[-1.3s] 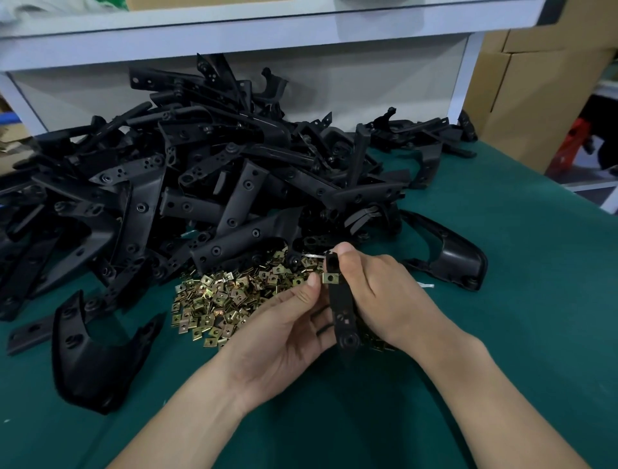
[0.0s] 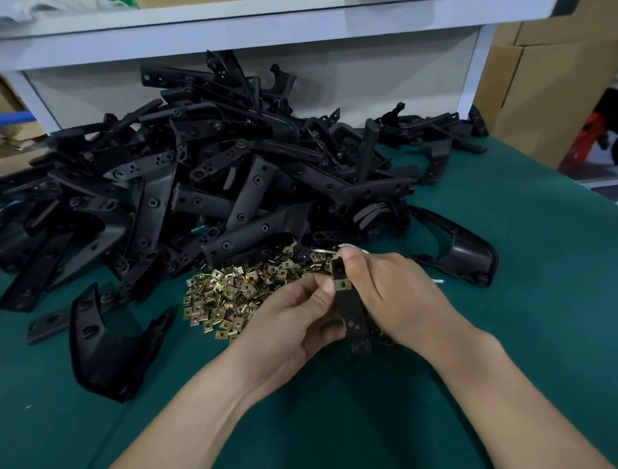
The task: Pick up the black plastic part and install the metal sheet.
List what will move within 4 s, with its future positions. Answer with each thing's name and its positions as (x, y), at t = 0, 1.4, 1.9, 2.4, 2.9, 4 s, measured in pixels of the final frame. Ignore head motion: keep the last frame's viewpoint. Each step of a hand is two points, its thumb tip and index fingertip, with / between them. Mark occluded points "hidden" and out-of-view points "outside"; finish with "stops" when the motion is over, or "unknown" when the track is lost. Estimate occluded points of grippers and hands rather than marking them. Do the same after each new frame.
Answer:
black angled plastic part: (351, 311) (363, 298) (368, 291) (368, 293) (366, 295) (362, 282)
small brass metal clip: (343, 284) (354, 273) (359, 262) hidden hidden (357, 260)
small brass metal clip: hidden hidden (334, 283) (344, 295) (350, 300) (360, 295)
left hand: (334, 282)/(351, 286) (256, 262)/(255, 258) (325, 287)/(344, 275) (336, 293)/(346, 300) (346, 294)/(355, 306) (355, 288)/(367, 302)
right hand: (352, 240)/(349, 280) (360, 239)/(378, 285) (364, 239)/(359, 266) (358, 245)/(359, 265) (352, 250)/(358, 270) (365, 239)/(362, 266)

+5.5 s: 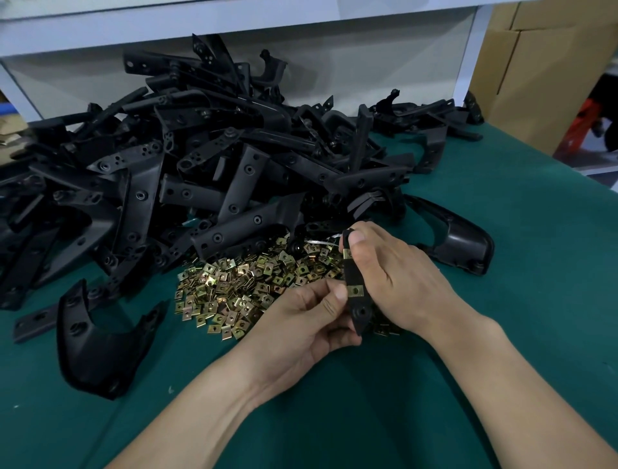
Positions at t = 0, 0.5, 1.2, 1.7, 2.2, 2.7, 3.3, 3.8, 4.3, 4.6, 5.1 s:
black angled plastic part: (354, 277) (360, 278) (346, 277) (316, 252) (319, 284) (319, 285) (332, 248) (326, 257) (311, 269) (312, 268) (316, 244)
small brass metal clip: (348, 254) (354, 254) (341, 257) (317, 227) (320, 241) (324, 236) (330, 229) (322, 236) (307, 249) (307, 248) (278, 237)
small brass metal clip: (355, 291) (363, 296) (350, 294) (317, 269) (286, 245) (289, 240) (333, 261) (328, 271) (314, 284) (315, 283) hidden
left hand: (347, 288)/(364, 297) (353, 289)/(369, 305) (350, 289)/(349, 312) (259, 224)/(292, 228) (260, 232)/(275, 227) (251, 229)/(265, 220) (326, 261)/(352, 285) (315, 262)/(342, 274) (294, 243)/(322, 236) (291, 242)/(316, 235) (279, 243)/(299, 258)
right hand: (354, 235)/(349, 254) (367, 226)/(347, 255) (355, 228)/(323, 222) (302, 269)/(291, 222) (307, 253)/(276, 275) (308, 254)/(280, 267) (339, 270)/(334, 199) (339, 272)/(343, 204) (335, 276)/(322, 208) (343, 279)/(320, 210) (331, 282)/(338, 228)

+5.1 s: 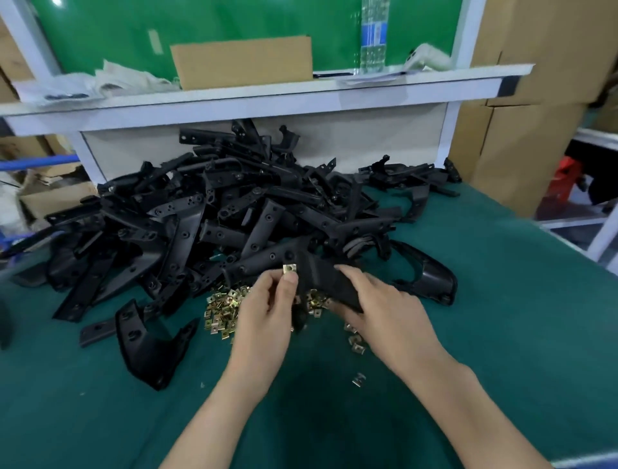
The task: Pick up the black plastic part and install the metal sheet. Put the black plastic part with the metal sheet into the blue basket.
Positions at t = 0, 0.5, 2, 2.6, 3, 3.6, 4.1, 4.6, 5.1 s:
black angled plastic part: (317, 274) (611, 400) hidden hidden hidden hidden hidden hidden hidden
black angled plastic part: (271, 256) (271, 256) (271, 256) (269, 219) (304, 265) (295, 289) (327, 259) (331, 300) (320, 290)
small brass metal clip: (290, 269) (562, 327) hidden hidden hidden hidden hidden hidden hidden
left hand: (291, 271)/(304, 282) (563, 325)/(588, 370) (282, 289)/(264, 268) (230, 249)/(229, 234) (266, 255)/(260, 237) (270, 252)/(268, 243) (331, 301)/(317, 296) (281, 257)/(292, 249) (277, 257)/(282, 284)
right hand: (327, 303)/(333, 263) (581, 385)/(562, 384) (345, 269)/(353, 233) (363, 253)/(367, 226) (356, 245)/(321, 254) (306, 298)/(289, 295) (339, 258)/(333, 239) (318, 284)/(314, 288) (345, 262)/(333, 259)

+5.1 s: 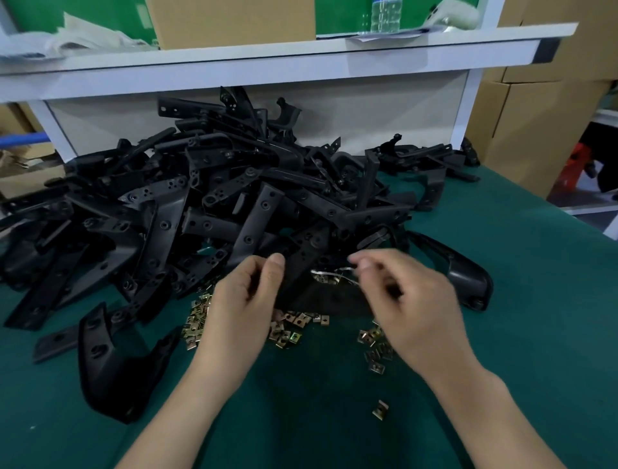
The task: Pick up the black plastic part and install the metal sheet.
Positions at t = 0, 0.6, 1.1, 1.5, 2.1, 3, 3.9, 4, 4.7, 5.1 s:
black angled plastic part: (333, 300) (364, 274) (366, 263) (361, 272) (350, 269) (380, 306) (377, 297) stops
left hand: (277, 257)/(284, 290) (307, 273)/(328, 285) (307, 289)/(315, 280) (298, 290)/(307, 285) (294, 265)/(310, 283) (289, 270)/(295, 262) (297, 302)/(288, 294) (296, 298)/(288, 291) (332, 294)/(335, 298) (337, 296)/(347, 281)
right hand: (366, 263)/(350, 258) (370, 252)/(355, 239) (358, 273)/(353, 224) (376, 247)/(317, 272) (386, 253)/(390, 216) (358, 260)/(354, 253) (365, 248)/(351, 262) (368, 250)/(355, 263) stops

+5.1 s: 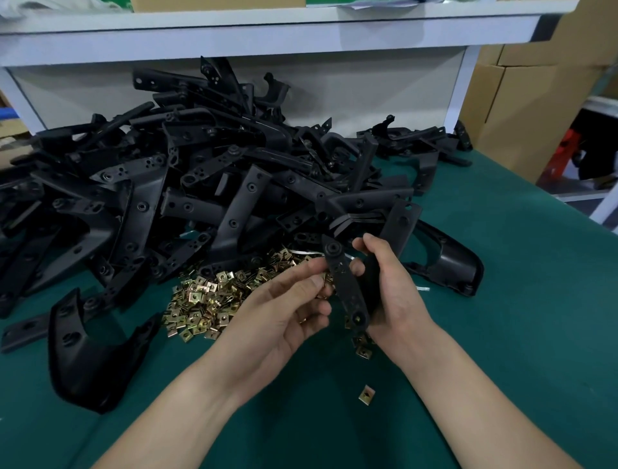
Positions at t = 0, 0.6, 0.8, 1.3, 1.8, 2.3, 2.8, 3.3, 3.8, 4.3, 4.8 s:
black angled plastic part: (369, 284) (370, 284) (369, 285) (365, 285) (361, 293) (360, 289) (342, 295) (342, 306) (342, 315) (339, 319) (343, 310)
small brass metal clip: (327, 278) (322, 272) (324, 273) (324, 275) (328, 281) (331, 274) (330, 279) (331, 289) (336, 297) (334, 300) (338, 289)
left hand: (323, 280)/(334, 265) (317, 277)/(327, 276) (320, 277)/(330, 277) (319, 276)/(329, 278) (324, 285)/(328, 284) (326, 277)/(332, 274) (323, 279)/(339, 284) (323, 284)/(350, 288) (326, 290)/(348, 300) (322, 290)/(342, 304) (326, 286)/(346, 299)
right hand: (360, 232)/(348, 245) (359, 233)/(346, 244) (359, 231)/(347, 245) (361, 228)/(350, 242) (362, 233)/(358, 248) (364, 230)/(366, 254) (364, 244)/(342, 223) (355, 258)/(332, 242) (353, 260)/(329, 243) (350, 264)/(328, 246) (361, 255)/(338, 231)

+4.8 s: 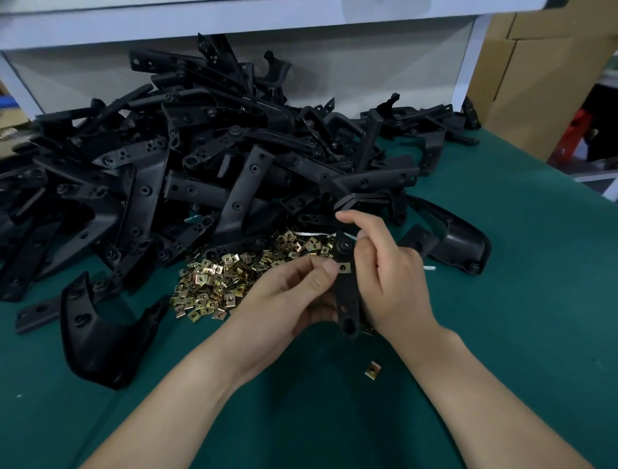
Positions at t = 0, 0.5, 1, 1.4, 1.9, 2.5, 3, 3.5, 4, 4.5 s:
black angled plastic part: (349, 288) (354, 301) (368, 291) (368, 285) (372, 282) (372, 280) stops
small brass metal clip: (344, 268) (349, 282) (364, 270) (364, 266) (369, 262) stops
small brass metal clip: hidden hidden hidden hidden (346, 272) (348, 284) (356, 292) (357, 294) stops
left hand: (332, 264)/(352, 277) (339, 276)/(350, 294) (297, 271)/(287, 251) (304, 277)/(300, 272) (334, 263)/(353, 283) (346, 272)/(357, 290) (354, 298)/(362, 285) (354, 294)/(363, 287) (353, 295)/(363, 286) (357, 291)/(359, 281)
right hand: (366, 233)/(343, 210) (354, 224)/(364, 279) (373, 214)/(390, 269) (374, 213)/(379, 270) (383, 208)/(396, 263) (388, 206)/(396, 263) stops

